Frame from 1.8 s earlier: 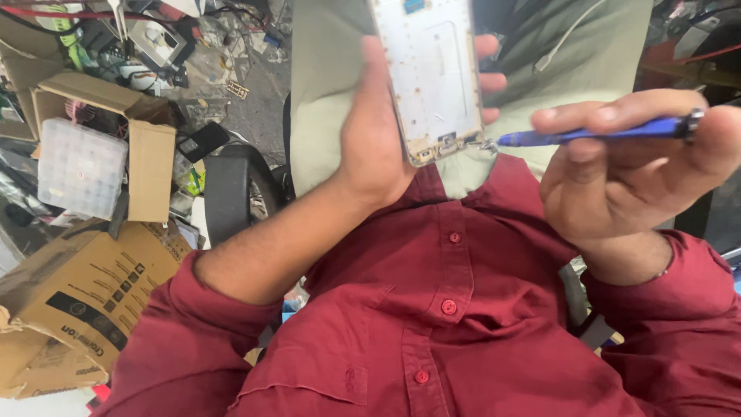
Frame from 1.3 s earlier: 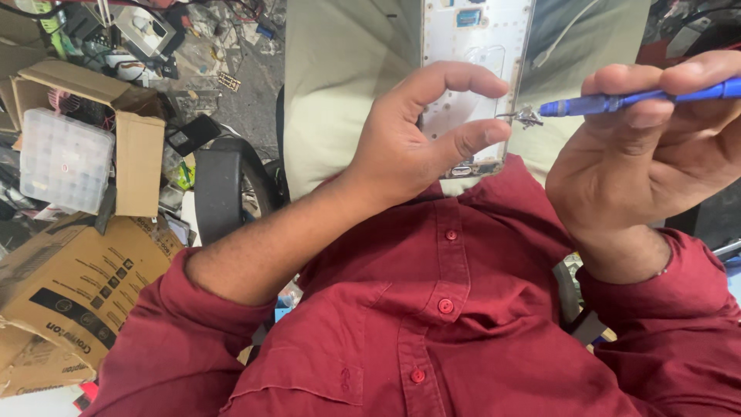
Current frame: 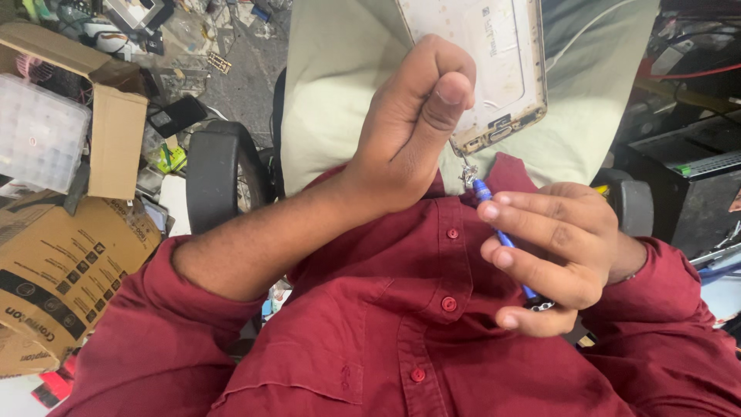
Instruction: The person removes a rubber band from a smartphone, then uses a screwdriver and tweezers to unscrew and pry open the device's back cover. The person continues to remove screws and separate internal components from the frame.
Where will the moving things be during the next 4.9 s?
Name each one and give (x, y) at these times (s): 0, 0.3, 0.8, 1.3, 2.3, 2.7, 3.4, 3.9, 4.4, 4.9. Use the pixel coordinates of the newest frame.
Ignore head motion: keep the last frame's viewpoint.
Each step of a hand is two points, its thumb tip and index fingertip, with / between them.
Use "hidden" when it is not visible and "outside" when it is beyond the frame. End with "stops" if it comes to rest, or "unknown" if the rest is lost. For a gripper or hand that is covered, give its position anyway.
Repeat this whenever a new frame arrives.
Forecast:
gold and white smartphone frame: (477, 52) (475, 45) (461, 39) (445, 45) (447, 37) (449, 36) (441, 34) (444, 39) (443, 43) (445, 47)
blue precision screwdriver: (500, 229) (492, 218) (482, 201) (471, 206) (506, 204) (504, 204) (507, 194) (501, 205) (516, 201) (595, 216)
left hand: (458, 90)/(462, 110) (457, 93)/(462, 110) (449, 76)/(454, 99) (425, 72)/(439, 101) (431, 80)/(446, 111) (431, 82)/(444, 111) (423, 75)/(440, 106) (427, 83)/(443, 111) (426, 82)/(443, 108) (435, 78)/(443, 106)
right hand: (491, 241)/(511, 307) (481, 263)/(485, 289) (457, 226)/(464, 246) (443, 201)/(446, 259) (479, 236)/(520, 277) (496, 245)/(518, 283) (496, 237)/(524, 261) (479, 234)/(517, 284) (511, 230)/(595, 297) (604, 232)/(680, 249)

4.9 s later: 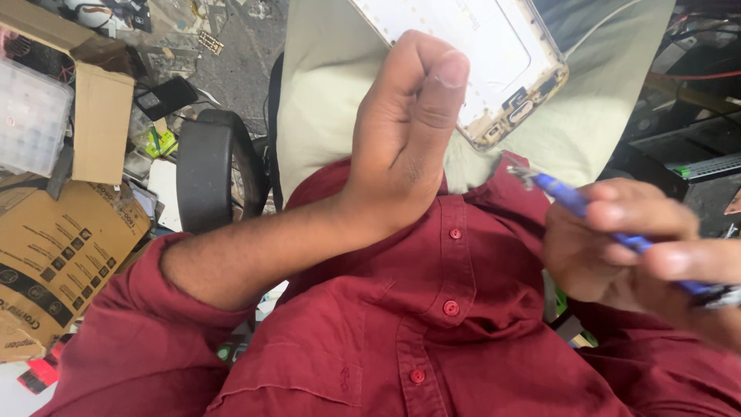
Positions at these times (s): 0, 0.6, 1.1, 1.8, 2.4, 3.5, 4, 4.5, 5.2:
gold and white smartphone frame: (463, 44) (494, 59) (502, 65) (545, 107) (546, 111) (543, 122) (534, 116) (539, 140) (541, 141)
blue precision screwdriver: (608, 227) (672, 166) (671, 161) (650, 185) (666, 179) (663, 193) (654, 165) (672, 175) (665, 182)
left hand: (451, 78)/(457, 107) (527, 150)/(512, 141) (534, 157)/(517, 149) (541, 200)/(533, 179) (538, 201)/(532, 182) (532, 208)/(527, 181) (532, 196)/(527, 175) (530, 214)/(529, 190) (531, 217)/(529, 192)
right hand: (615, 243)/(698, 267) (736, 188)/outside (722, 186)/outside (655, 201)/outside (683, 205)/outside (619, 192)/outside (657, 179)/outside (665, 182)/outside (675, 175)/outside

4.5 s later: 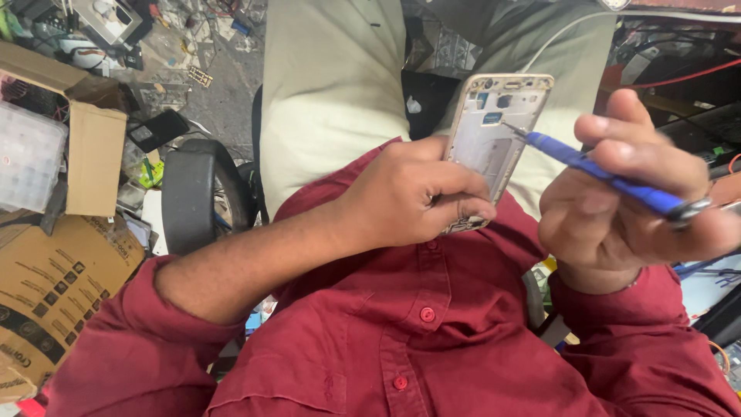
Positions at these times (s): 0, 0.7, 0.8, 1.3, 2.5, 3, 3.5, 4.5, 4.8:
gold and white smartphone frame: (489, 148) (491, 149) (491, 149) (492, 151) (477, 126) (480, 128) (477, 130) (480, 133) (483, 135)
blue precision screwdriver: (602, 173) (602, 179) (612, 170) (603, 177) (623, 137) (609, 142) (570, 168) (600, 142) (604, 144)
left hand: (487, 216)/(485, 194) (488, 219)/(486, 196) (489, 217)/(485, 195) (490, 219)/(486, 198) (487, 190)/(481, 173) (486, 196)/(481, 178) (485, 196)/(478, 177) (485, 200)/(478, 181) (485, 202)/(479, 181)
right hand: (601, 180)/outside (613, 173)/outside (613, 173)/outside (592, 173)/outside (605, 133)/outside (595, 133)/outside (598, 153)/outside (596, 146)/outside (603, 154)/(739, 193)

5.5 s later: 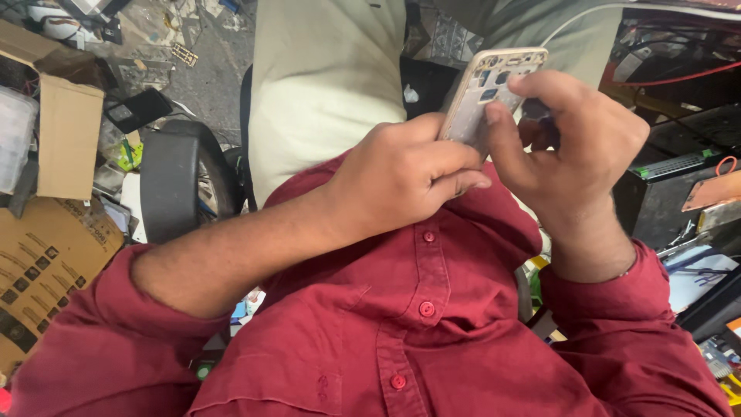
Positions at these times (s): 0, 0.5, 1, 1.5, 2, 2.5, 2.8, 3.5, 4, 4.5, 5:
gold and white smartphone frame: (479, 118) (473, 112) (461, 104) (463, 105) (462, 79) outside (578, 8) (564, 34) (525, 50) (488, 40) (456, 13)
blue precision screwdriver: (546, 130) (511, 125) (546, 127) (517, 161) (557, 112) (618, 87) (608, 96) (601, 116) (594, 109) outside outside
left hand: (482, 188)/(471, 169) (473, 187)/(459, 172) (474, 154)/(470, 142) (471, 143)/(468, 140) (471, 130)/(466, 120) outside outside outside (535, 11)/outside (491, 2)/outside outside
right hand: (498, 102)/(525, 92) (493, 105)/(510, 100) (506, 118)/(529, 111) (475, 145)/(501, 138) (489, 122)/(511, 56) (583, 56)/(588, 19) (573, 63)/(583, 27) (567, 88)/(578, 48) (622, 60)/(601, 12) outside outside

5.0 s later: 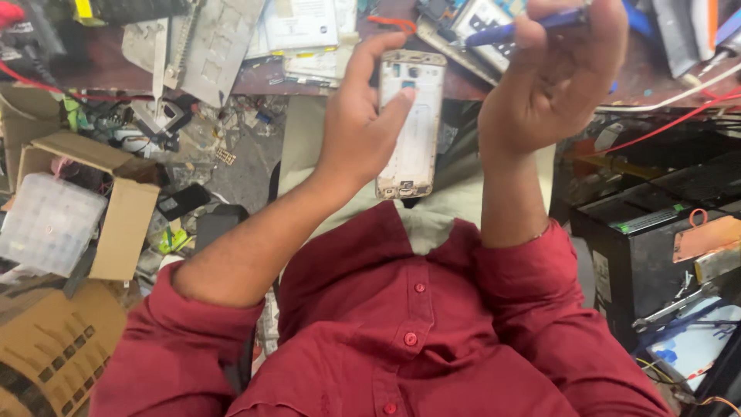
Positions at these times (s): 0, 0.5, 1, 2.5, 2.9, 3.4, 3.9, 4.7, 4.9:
blue precision screwdriver: (530, 27) (539, 25) (528, 55) (509, 46) (506, 48) (518, 57) (502, 52) (517, 57) (521, 54)
right hand: (535, 27)/outside (564, 27)/(628, 10) (533, 63)/(590, 42) (511, 49)/(579, 10) (516, 55)/(573, 29) (528, 55)/(593, 33) (526, 55)/(601, 31) (526, 57)/(611, 29) (539, 54)/(633, 25)

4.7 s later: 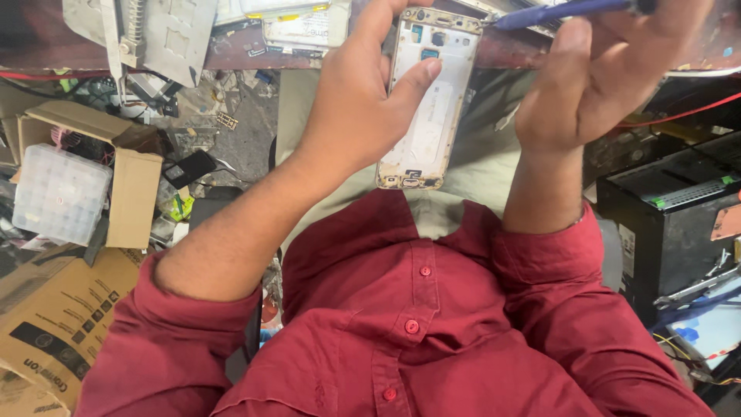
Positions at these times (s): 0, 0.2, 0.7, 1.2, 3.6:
blue precision screwdriver: (562, 12) (567, 7) (504, 8) (515, 4) hidden
left hand: (429, 66)/(417, 4) (429, 65)/(416, 0) (435, 61)/(424, 4) (434, 63)/(421, 1) (431, 104)/(424, 18)
right hand: (573, 11)/outside (591, 6)/outside (506, 17)/outside (515, 18)/outside unknown

